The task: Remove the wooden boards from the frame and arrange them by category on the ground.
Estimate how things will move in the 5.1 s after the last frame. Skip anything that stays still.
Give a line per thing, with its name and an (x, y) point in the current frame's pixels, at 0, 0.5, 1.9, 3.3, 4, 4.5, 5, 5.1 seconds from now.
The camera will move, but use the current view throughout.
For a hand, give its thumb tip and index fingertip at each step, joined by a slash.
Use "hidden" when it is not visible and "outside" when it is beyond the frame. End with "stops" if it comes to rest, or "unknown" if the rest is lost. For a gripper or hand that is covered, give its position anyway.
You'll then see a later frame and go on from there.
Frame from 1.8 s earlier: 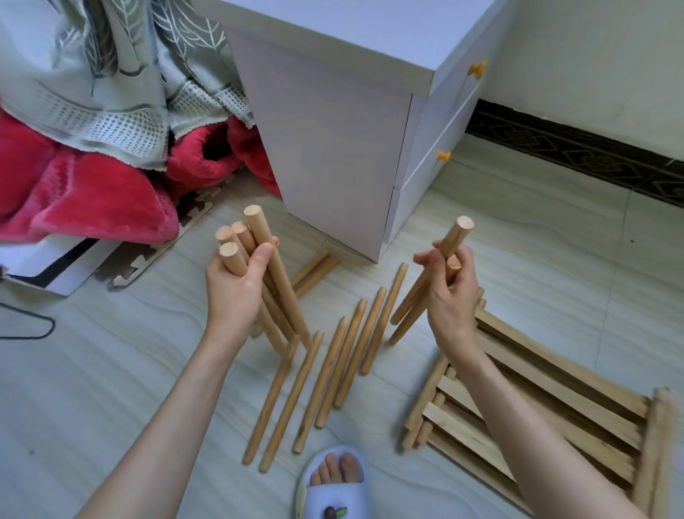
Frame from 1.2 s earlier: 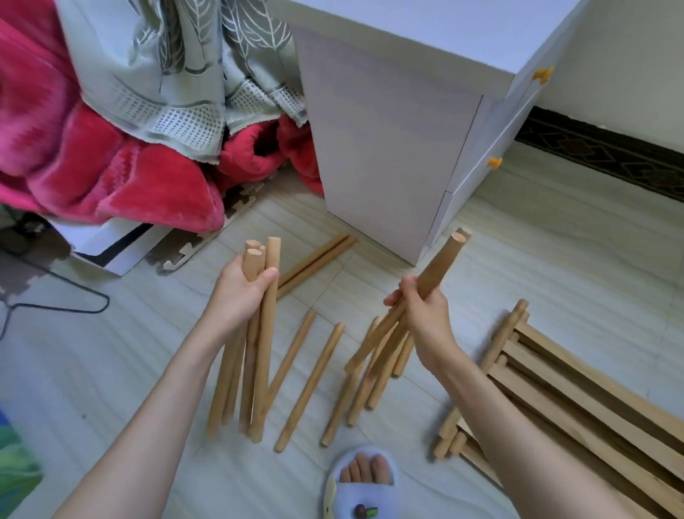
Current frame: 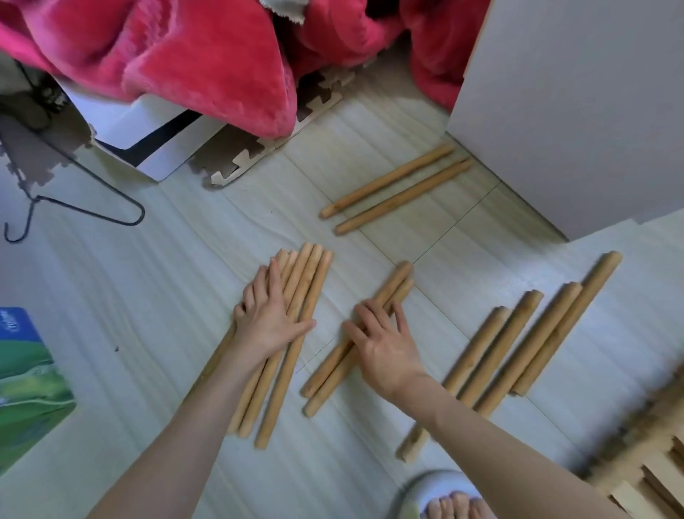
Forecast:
bundle of long wooden rods: (269, 345) (287, 325) (279, 329) (278, 310) (287, 293) (638, 273) (617, 335) (616, 324)
pair of short wooden rods: (358, 339) (398, 364) (412, 349) (397, 322) stops
pair of short wooden rods: (395, 189) (395, 189) (415, 278) (379, 263) stops
group of four short wooden rods: (515, 348) (515, 348) (473, 356) (440, 321) stops
left hand: (318, 318)/(270, 254) (350, 256)/(310, 205) (412, 345)/(428, 306) (304, 319)/(284, 260) (305, 299)/(290, 251) (654, 311)/(646, 283) (674, 381)/(645, 335) (662, 367)/(635, 329)
right hand: (369, 357)/(356, 330) (408, 372)/(405, 351) (469, 376)/(470, 373) (430, 345)/(439, 326) (432, 343)/(433, 320) (566, 393)/(591, 323) (553, 373)/(573, 349) (549, 371)/(568, 346)

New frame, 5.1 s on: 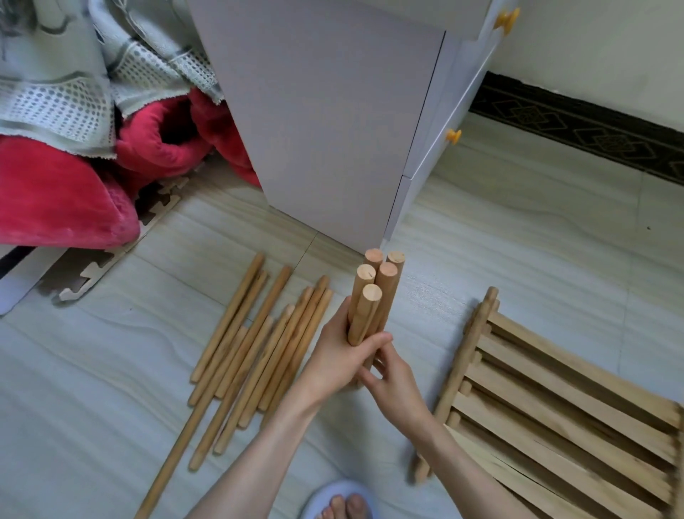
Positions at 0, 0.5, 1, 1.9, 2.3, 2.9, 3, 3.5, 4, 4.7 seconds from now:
bundle of long wooden rods: (370, 315) (343, 344) (340, 368) (351, 362) (341, 361) stops
pair of short wooden rods: (233, 383) (233, 383) (233, 383) (233, 383) (233, 383) (233, 383) (233, 383) (233, 383) (241, 357) (252, 340)
single long wooden rod: (191, 426) (191, 426) (191, 426) (191, 426) (194, 419) (232, 395) (282, 378) (376, 367) stops
left hand: (389, 334)/(378, 314) (358, 311)/(356, 304) (358, 321)/(352, 326) (333, 361)/(327, 329) (188, 428)/(174, 413) (226, 404)/(231, 393) (277, 386)/(281, 374) (364, 364)/(372, 356) (233, 344)/(217, 320) (198, 405)/(177, 401)
right hand: (353, 363)/(355, 340) (331, 372)/(334, 362) (331, 379)/(332, 382) (358, 384)/(367, 363) (358, 386)/(369, 364) (378, 378)/(376, 374) (366, 375)/(357, 379) (378, 353)/(374, 355) (379, 357)/(380, 351) (370, 371)/(377, 358)

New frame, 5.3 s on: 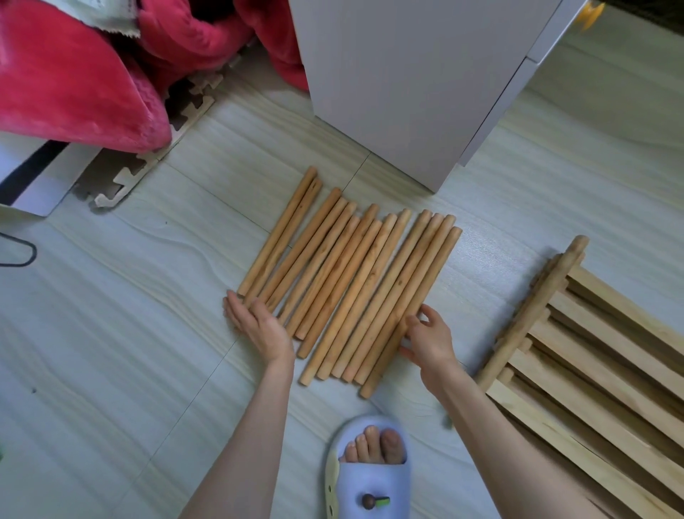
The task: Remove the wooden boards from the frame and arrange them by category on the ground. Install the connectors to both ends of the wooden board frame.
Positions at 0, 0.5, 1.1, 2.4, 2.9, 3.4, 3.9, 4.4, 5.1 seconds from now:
pair of short wooden rods: (280, 237) (279, 239) (301, 225) stops
stack of slatted wooden panels: (588, 380) (588, 380) (588, 380) (622, 403) outside outside outside outside outside
slatted wooden panel: (596, 369) (596, 369) (596, 369) (624, 368) outside outside outside outside outside
left hand: (250, 298)/(226, 290) (278, 307)/(249, 299) (536, 466)/(537, 348) (555, 359)/(541, 360) outside outside outside outside unknown
right hand: (410, 314)/(414, 302) (413, 323)/(420, 311) outside outside outside outside outside outside unknown

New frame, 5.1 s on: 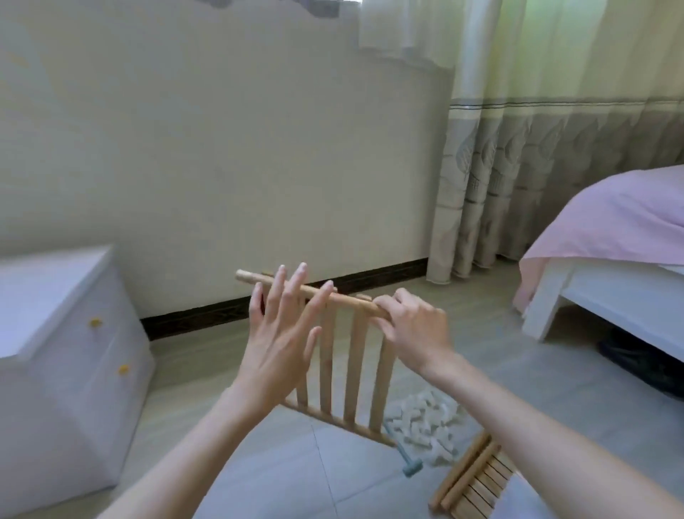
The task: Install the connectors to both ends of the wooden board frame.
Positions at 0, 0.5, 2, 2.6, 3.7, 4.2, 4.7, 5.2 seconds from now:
slatted wooden panel: (329, 358) (249, 447) (319, 371) (271, 410) (243, 414) (246, 404) (252, 410) (252, 408)
white plastic connector: hidden hidden (421, 424) (390, 331) (315, 334) (330, 324) (323, 325) (341, 311)
left hand: (312, 332)/(324, 280) (266, 361)/(276, 340) (334, 352)/(331, 350) (282, 355)/(290, 353) (263, 341)/(259, 352) (278, 338)/(278, 340) stops
right hand: (370, 311)/(372, 301) (281, 361)/(280, 330) (416, 426)/(421, 427) (395, 318)/(388, 324) (317, 319)/(312, 325) (330, 307)/(330, 320) (323, 307)/(319, 317) (347, 293)/(333, 302)

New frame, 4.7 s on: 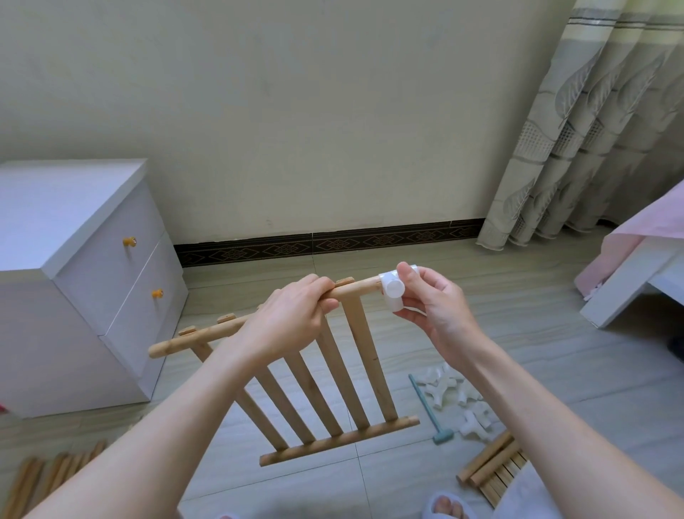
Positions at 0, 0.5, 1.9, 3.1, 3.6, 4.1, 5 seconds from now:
slatted wooden panel: (302, 377) (302, 373) (300, 380) (327, 361) (347, 359) (371, 416) (376, 424)
white plastic connector: (394, 286) (416, 270) (390, 280) (413, 275) (413, 274) (387, 247) (378, 241)
left hand: (336, 292)/(335, 297) (334, 292)/(334, 294) (329, 296)/(330, 297) (306, 275)/(315, 281) (291, 261)/(302, 274) (329, 281)/(339, 297) (338, 287)/(348, 305)
right hand: (398, 263)/(390, 274) (428, 249)/(406, 257) (385, 284)/(386, 264) (420, 260)/(411, 268) (406, 272)/(410, 254) (384, 241)/(387, 230) (376, 240)/(373, 226)

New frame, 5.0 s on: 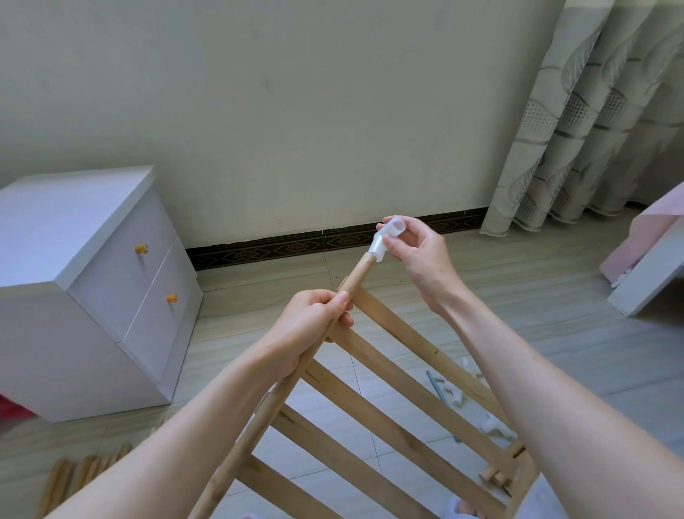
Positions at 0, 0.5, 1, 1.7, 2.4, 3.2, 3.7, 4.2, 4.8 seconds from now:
single long wooden rod: hidden hidden hidden (165, 493) (184, 489) (141, 435) (214, 324) (228, 338) (279, 344)
slatted wooden panel: (390, 430) (380, 418) (353, 369) (292, 386) (291, 395) (294, 397) (301, 413) (295, 415) (299, 436)
white plastic connector: (386, 238) (362, 244) (334, 222) (206, 311) (220, 329) (222, 330) (221, 362) (205, 364) (206, 389)
left hand: (346, 288)/(357, 306) (332, 283)/(345, 297) (302, 264)/(317, 270) (169, 446)/(172, 430) (191, 514)/(179, 500) (144, 469)/(136, 451) (197, 359)/(202, 343) (209, 383)/(212, 364) (194, 374)/(212, 371)
right hand: (384, 237)/(380, 223) (359, 243)/(353, 234) (383, 264)/(394, 240) (295, 347)/(298, 354) (303, 369)/(307, 369) (307, 369)/(308, 367) (312, 377)/(301, 373) (245, 335)/(249, 336) (271, 339)/(278, 346)

